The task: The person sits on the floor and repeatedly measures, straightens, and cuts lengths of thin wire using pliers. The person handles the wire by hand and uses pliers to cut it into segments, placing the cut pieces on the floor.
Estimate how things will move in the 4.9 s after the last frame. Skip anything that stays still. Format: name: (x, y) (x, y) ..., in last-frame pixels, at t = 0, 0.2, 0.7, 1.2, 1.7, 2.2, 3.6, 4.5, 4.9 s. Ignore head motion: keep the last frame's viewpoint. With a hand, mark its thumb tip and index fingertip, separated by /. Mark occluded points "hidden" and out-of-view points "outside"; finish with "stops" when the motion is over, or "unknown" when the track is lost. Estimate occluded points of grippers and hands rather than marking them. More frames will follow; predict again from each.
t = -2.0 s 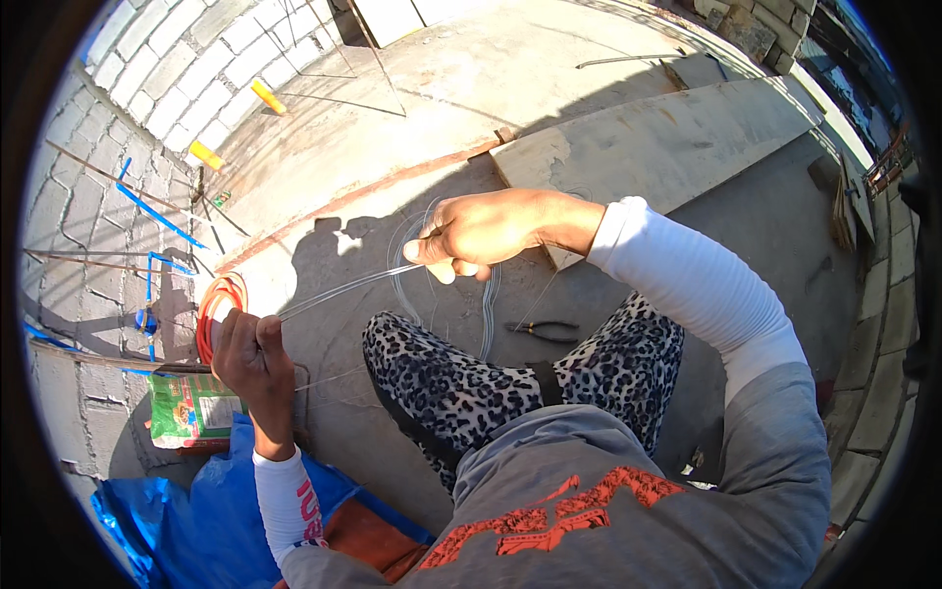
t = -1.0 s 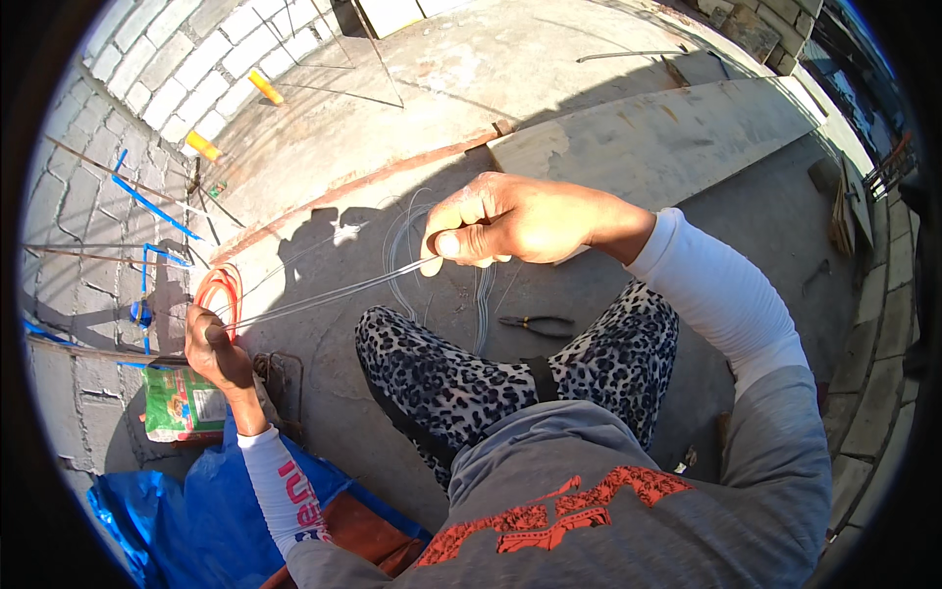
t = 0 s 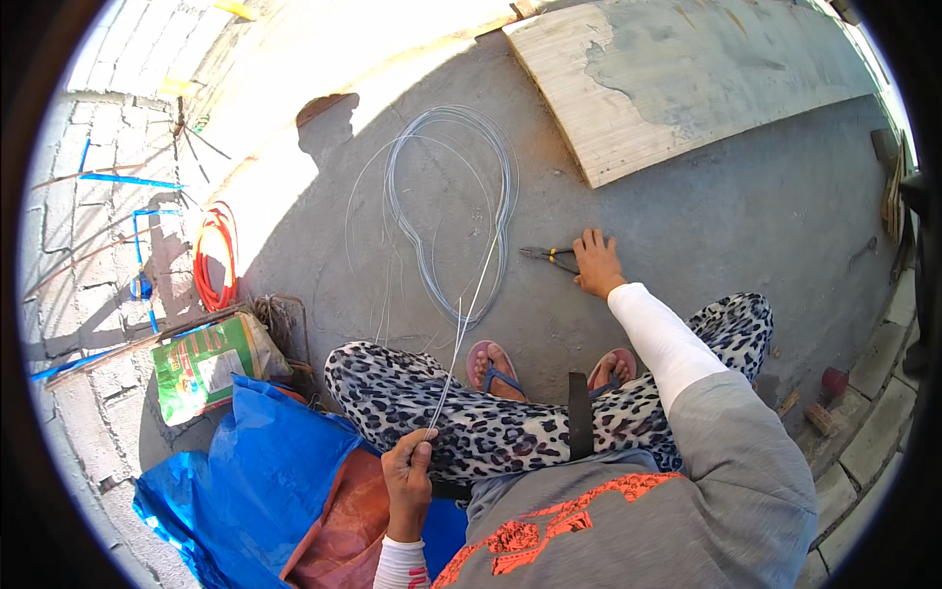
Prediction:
black and yellow cutting pliers: (553, 256) (564, 261) (565, 300) (599, 325) (589, 385) (555, 392) (594, 234) (602, 273) (602, 273)
bundle of thin wire lengths: (440, 405) (434, 391) (497, 444) (470, 399) (480, 414) (481, 412) (221, 463) (192, 494) (283, 453)
long thin silver wire strands: hidden hidden hidden hidden hidden hidden hidden (393, 306) (411, 226)
left hand: (429, 440)/(434, 435) (424, 430)/(431, 421) (473, 473)/(483, 459) (464, 423)/(476, 413) (472, 430)/(472, 406) (472, 432)/(474, 410) (226, 467)/(221, 453) (190, 512)/(183, 498) (278, 461)/(277, 455)
right hand: (580, 270)/(581, 241) (583, 285)/(579, 260) (525, 365)/(530, 328) (601, 393)/(600, 372) (618, 437)/(600, 432) (591, 456)/(562, 449) (610, 281)/(610, 264) (382, 279)/(386, 288) (393, 170)/(392, 197)

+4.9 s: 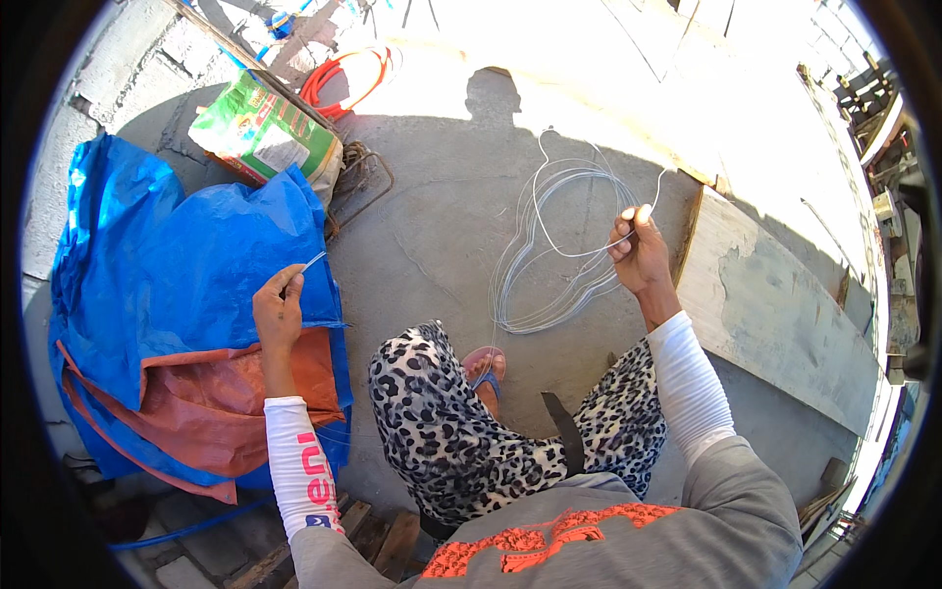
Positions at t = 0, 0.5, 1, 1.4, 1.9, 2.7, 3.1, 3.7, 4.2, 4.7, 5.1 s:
bundle of thin wire lengths: (303, 269) (311, 317) stops
long thin silver wire strands: (611, 244) (512, 325) (650, 375) (703, 412) (706, 469) (568, 437) (531, 477) (698, 443) (798, 276) (679, 163) (665, 178)
left hand: (292, 271)/(292, 265) (427, 327)/(426, 286) (500, 376)/(523, 366) (599, 377)/(616, 369) (660, 472)/(667, 466) (627, 99)/(643, 93) outside (653, 164)/(654, 158) (559, 112)/(535, 160) (471, 56)/(472, 49) (427, 136)/(423, 138)
right hand: (639, 208)/(622, 220) (546, 312)/(529, 318) (796, 344)/(792, 328) (807, 433)/(810, 420) (794, 442)/(793, 431) (690, 462)/(677, 455) (634, 461)/(617, 457) outside (888, 382)/(880, 376) (718, 266)/(696, 266) (659, 323)/(672, 334)

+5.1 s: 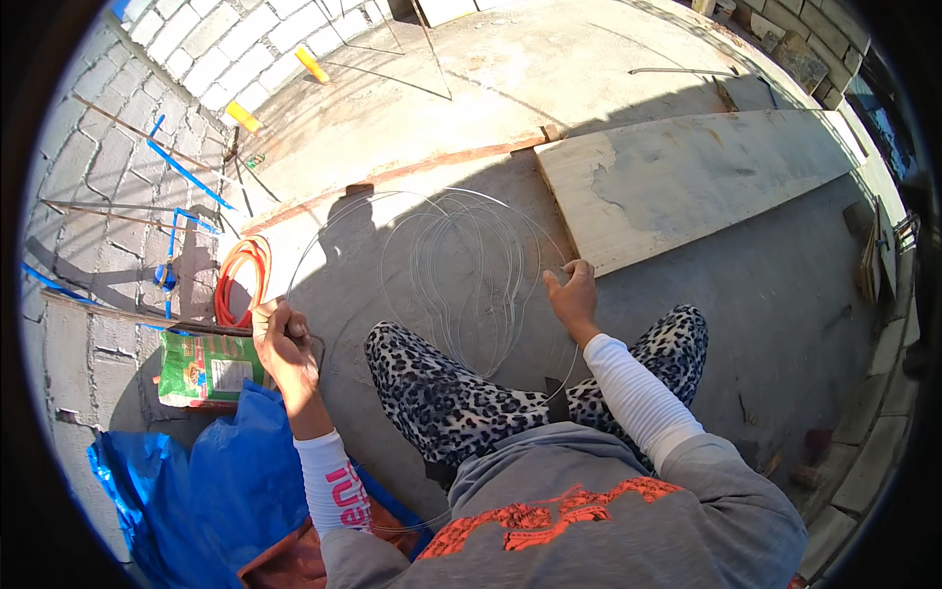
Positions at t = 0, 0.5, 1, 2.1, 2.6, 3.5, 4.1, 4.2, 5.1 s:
long thin silver wire strands: (434, 196) (419, 201) (479, 107) (582, 273) (649, 269) (643, 278) (656, 282) (656, 281) (764, 389)
left hand: (279, 302)/(278, 305) (286, 358)/(296, 354) (175, 32)/(191, 55) (475, 338)/(461, 333) (612, 300)/(606, 267) (636, 282)/(642, 288) (652, 295)/(637, 292) (654, 293)/(637, 292) (616, 272)/(612, 277)
right hand: (549, 277)/(568, 274) (600, 308)/(582, 316) (487, 171)/(486, 166) (690, 140)/(681, 154) (677, 202)/(668, 214) (662, 246)/(659, 234) (663, 270)/(663, 251) (663, 273)/(662, 252) (897, 304)/(891, 275)

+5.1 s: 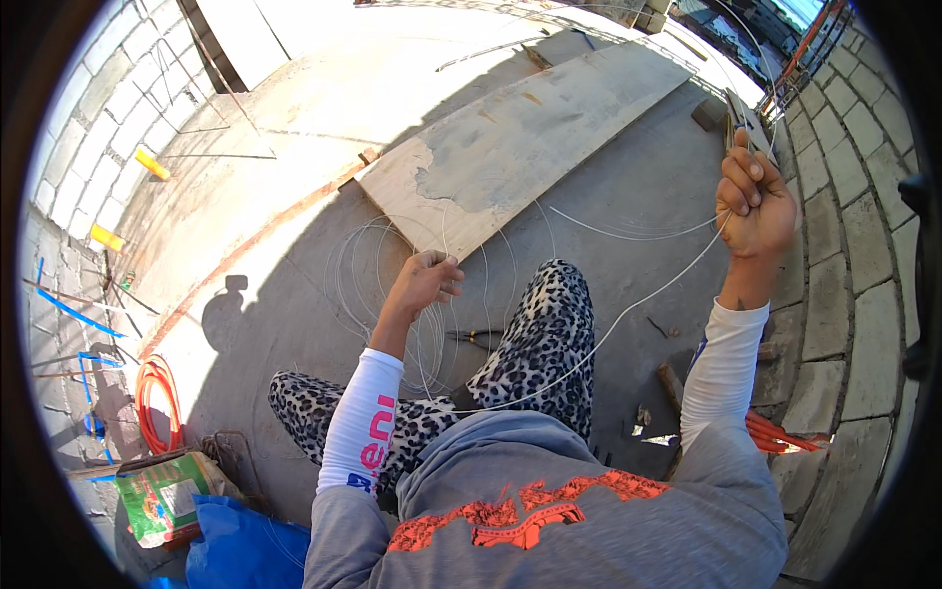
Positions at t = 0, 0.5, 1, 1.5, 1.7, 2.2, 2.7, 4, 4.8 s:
long thin silver wire strands: (648, 299) (581, 227) (480, 14) (405, 72) (426, 128) (433, 268) (404, 181) (429, 291) (452, 372)
left hand: (454, 258)/(456, 264) (361, 214)/(325, 182) (295, 53)/(276, 61) (405, 62)/(368, 40) (372, 88)/(382, 81) (378, 117)/(402, 119) (118, 116)/(119, 108) (385, 367)/(412, 371) (343, 420)/(360, 416)
right hand: (759, 152)/(738, 129) (576, 265)/(569, 263) (631, 240)/(628, 193) (427, 92)/(416, 126) (455, 152)/(438, 193) (449, 318)/(441, 348) (506, 244)/(513, 276) (444, 242)/(436, 262) (484, 255)/(484, 277)

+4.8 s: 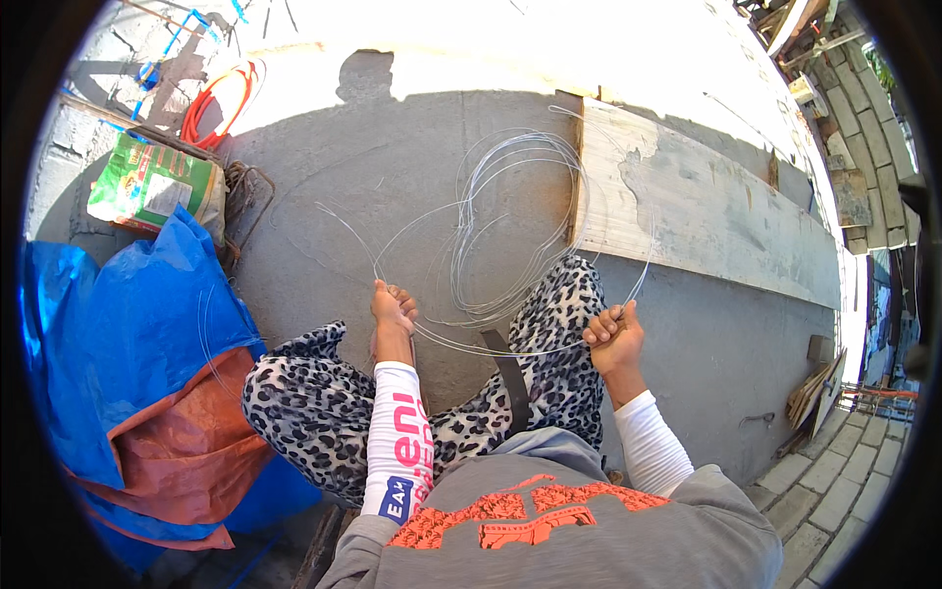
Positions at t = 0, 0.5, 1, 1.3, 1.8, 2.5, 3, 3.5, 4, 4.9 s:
long thin silver wire strands: (508, 353) (535, 376) (478, 365) (479, 377) (610, 153) (752, 81) hidden (908, 297) hidden (664, 382)
left hand: (371, 279)/(390, 294) (351, 250)/(368, 263) (322, 198)/(339, 198) (283, 191)/(313, 180) (487, 61)/(518, 71) outside (743, 106)/(696, 95) (770, 62)/(762, 46) outside (453, 269)/(440, 268)
right hand: (636, 300)/(618, 317) (716, 287)/(706, 286) (642, 238)/(627, 233) (653, 256)/(644, 250) (650, 282)/(627, 289) (864, 177)/(850, 193) unknown

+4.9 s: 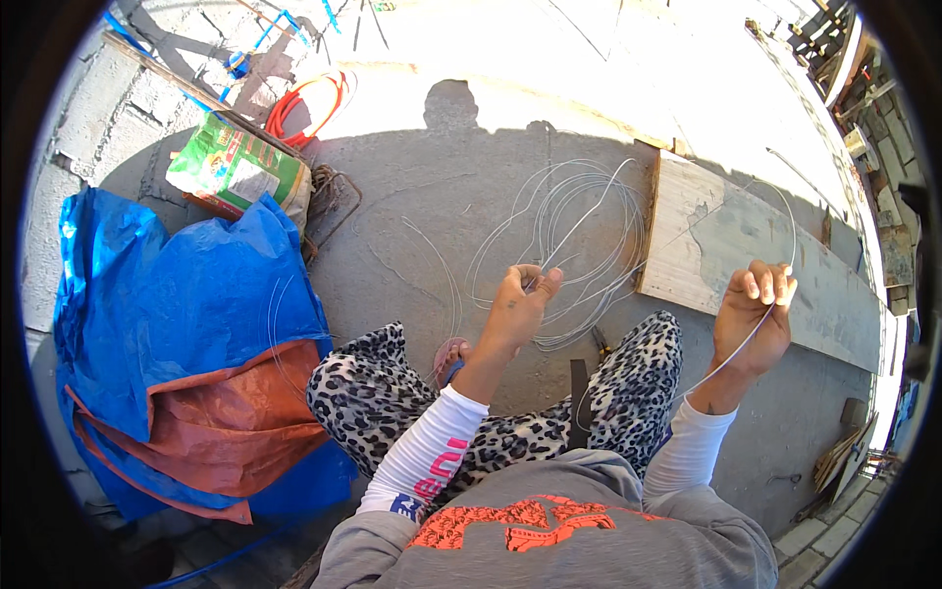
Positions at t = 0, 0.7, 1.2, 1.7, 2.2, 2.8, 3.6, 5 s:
long thin silver wire strands: (721, 364) (583, 323) (549, 441) (469, 427) (459, 408) (463, 418) (385, 227) (643, 163)
left hand: (558, 270)/(539, 274) (546, 395)/(547, 365) (403, 420)/(416, 406) (294, 324)/(302, 314) (428, 402)/(415, 382) (452, 416)/(430, 408) (233, 333)/(193, 307) (192, 13)/(168, 1)
right hand: (793, 283)/(788, 280) (654, 247)/(639, 238) (703, 319)/(706, 311) (628, 400)/(633, 395) (483, 414)/(485, 410) (485, 421)/(482, 418) (538, 187)/(565, 89) (645, 156)/(641, 181)

